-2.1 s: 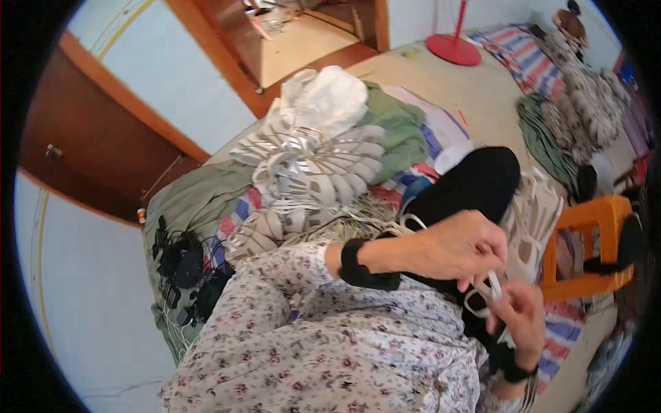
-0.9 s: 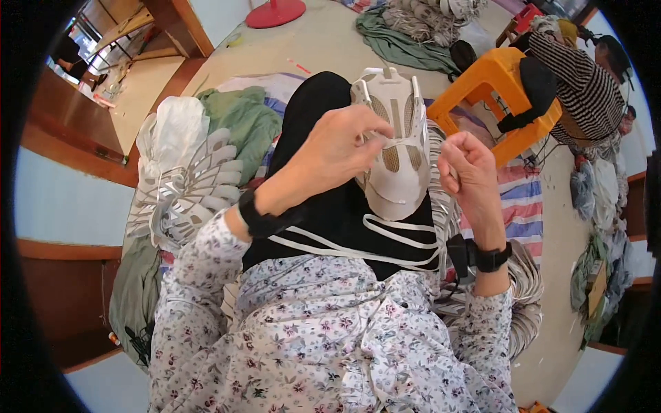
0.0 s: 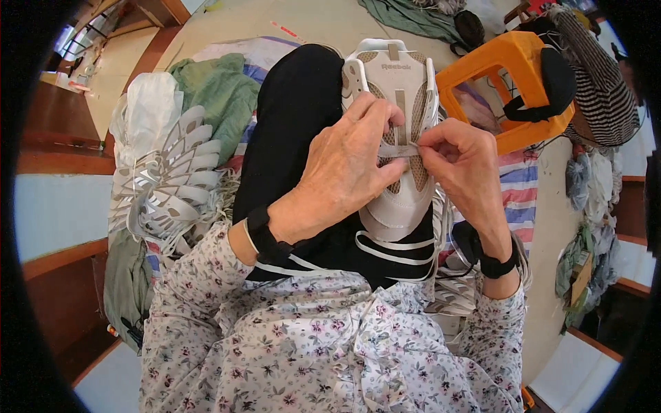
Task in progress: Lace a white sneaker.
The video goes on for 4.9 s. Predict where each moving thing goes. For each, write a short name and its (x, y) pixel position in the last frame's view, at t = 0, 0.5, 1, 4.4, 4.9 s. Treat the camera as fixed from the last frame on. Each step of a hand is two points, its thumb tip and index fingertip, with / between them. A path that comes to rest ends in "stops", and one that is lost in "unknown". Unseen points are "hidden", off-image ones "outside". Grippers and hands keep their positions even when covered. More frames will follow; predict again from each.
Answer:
white flat shoelace: (393, 253) (392, 252) (391, 252) (447, 146) (363, 130)
left hand: (395, 162)/(397, 121) (391, 154)/(393, 116) (377, 141)/(386, 96) (492, 78)/(484, 95) (493, 139)/(487, 155)
right hand: (427, 151)/(427, 144) (416, 143)/(416, 138) (412, 135)/(406, 125) unknown

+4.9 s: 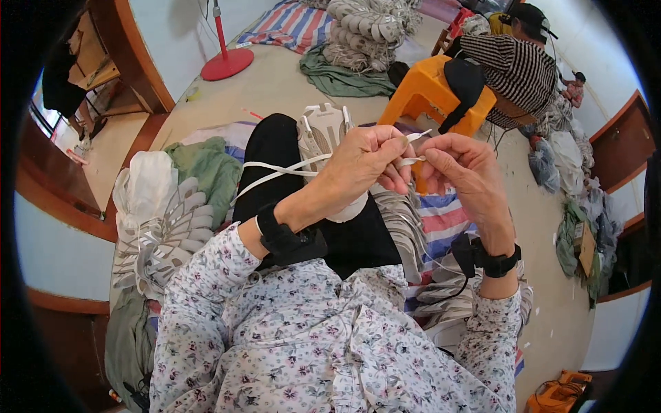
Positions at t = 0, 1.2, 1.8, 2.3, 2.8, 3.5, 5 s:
white flat shoelace: (308, 165) (279, 174) (338, 117) (331, 122) (359, 152) (338, 155) (271, 174)
left hand: (407, 137)/(412, 155) (213, 22)/(217, 36) (204, 41)/(209, 52) (230, 73)/(233, 82) (311, 125)/(311, 137) (317, 144)/(320, 144) (332, 184)/(335, 175)
right hand: (429, 152)/(421, 152) (417, 120)/(408, 124) (348, 130)/(344, 138) (422, 91)/(401, 68) (569, 232)/(572, 211) (554, 238)/(550, 223) (343, 173)/(343, 176)

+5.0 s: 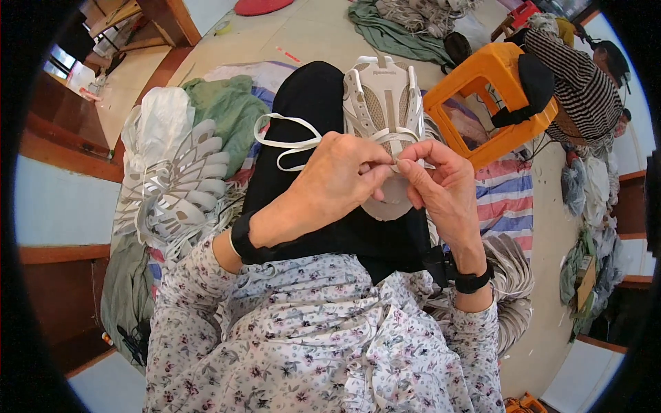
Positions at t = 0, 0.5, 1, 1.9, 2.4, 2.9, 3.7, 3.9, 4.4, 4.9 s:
white sneaker upper: (384, 134) (384, 134) (384, 134) (385, 144) (387, 145) (390, 145) (390, 149) (393, 148) (396, 142) (387, 139)
white flat shoelace: (310, 141) (374, 141) (375, 143) (289, 146) (293, 141) (337, 165) (333, 177) (338, 174) (366, 158) (353, 142)
left hand: (386, 171)/(391, 159) (355, 128)/(352, 138) (362, 137)/(356, 147) (362, 144)/(352, 150) (373, 146)/(365, 150) (368, 133)/(371, 118) (370, 158)/(362, 133) (372, 156)/(361, 135) (387, 141)/(382, 127) (377, 20)/(384, 35)
right hand: (404, 161)/(402, 163) (420, 134)/(418, 135) (423, 140)/(419, 140) (385, 127)/(384, 118) (383, 126)/(380, 121) (386, 132)/(382, 126) (383, 141)/(382, 140) (384, 140)/(382, 139) (428, 96)/(419, 78) (416, 127)/(412, 125)

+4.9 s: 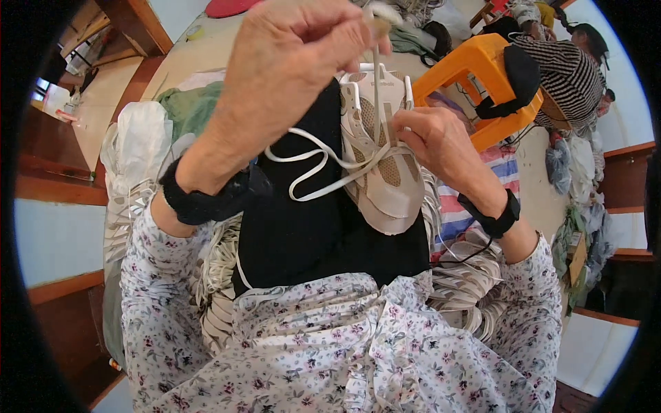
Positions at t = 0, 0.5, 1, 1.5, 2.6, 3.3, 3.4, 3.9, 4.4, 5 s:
white flat shoelace: (351, 165) (333, 177) (342, 170) (348, 167) (397, 141) (363, 158) (368, 149) (375, 134) (386, 145) (385, 142)
left hand: (373, 31)/(379, 46) (365, 43)/(384, 56) (367, 85)/(373, 105) (363, 99)/(374, 117) (403, 49)/(413, 62) outside outside unknown
right hand: (406, 132)/(402, 129) (419, 129)/(416, 128) (425, 138)/(429, 141) (428, 149)/(432, 141) (416, 29)/(409, 31) (401, 193)/(405, 188) (402, 189)/(408, 185) (402, 177)/(403, 173) (405, 130)/(401, 127) (409, 139)/(412, 133)

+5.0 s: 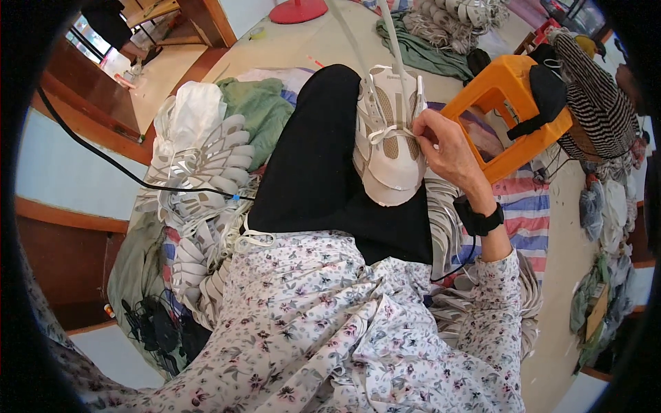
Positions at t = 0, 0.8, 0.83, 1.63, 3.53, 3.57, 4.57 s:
white flat shoelace: (393, 128) (394, 125) (394, 125) (394, 125) (407, 107) (409, 108) (413, 106)
left hand: outside outside outside (244, 12)/(253, 6) (372, 142)/(374, 131) (373, 142)/(375, 131) (376, 137)/(378, 130)
right hand: (422, 135)/(424, 130) (413, 130)/(412, 133) (414, 130)/(412, 132) (414, 136)/(415, 131) (463, 39)/(442, 35) (464, 39)/(442, 34) (478, 45)/(465, 41)

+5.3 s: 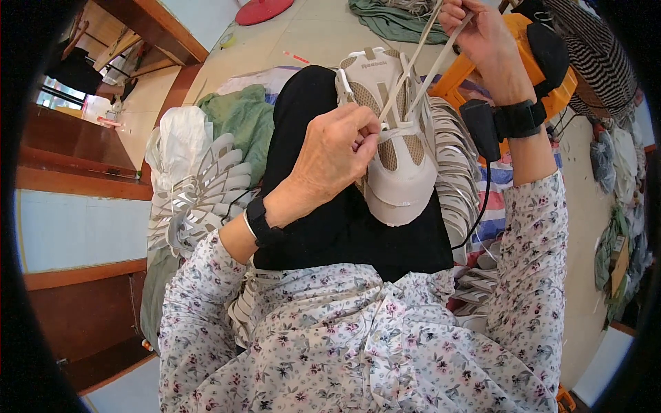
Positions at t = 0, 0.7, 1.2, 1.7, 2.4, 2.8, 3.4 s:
white flat shoelace: (398, 95) (410, 88) (412, 79) (387, 118) (373, 120) (378, 121) (384, 116)
left hand: (372, 136)/(371, 130) (382, 126)/(394, 106) (373, 114)/(381, 136) (211, 63)/(220, 65) (333, 112)/(337, 103) (358, 115)/(355, 117) (362, 109)/(356, 108)
right hand: outside/(459, 1) outside (501, 3)/(491, 1) (531, 57)/(524, 52) (403, 114)/(399, 107) (388, 102)/(389, 94) (397, 85)/(397, 79)

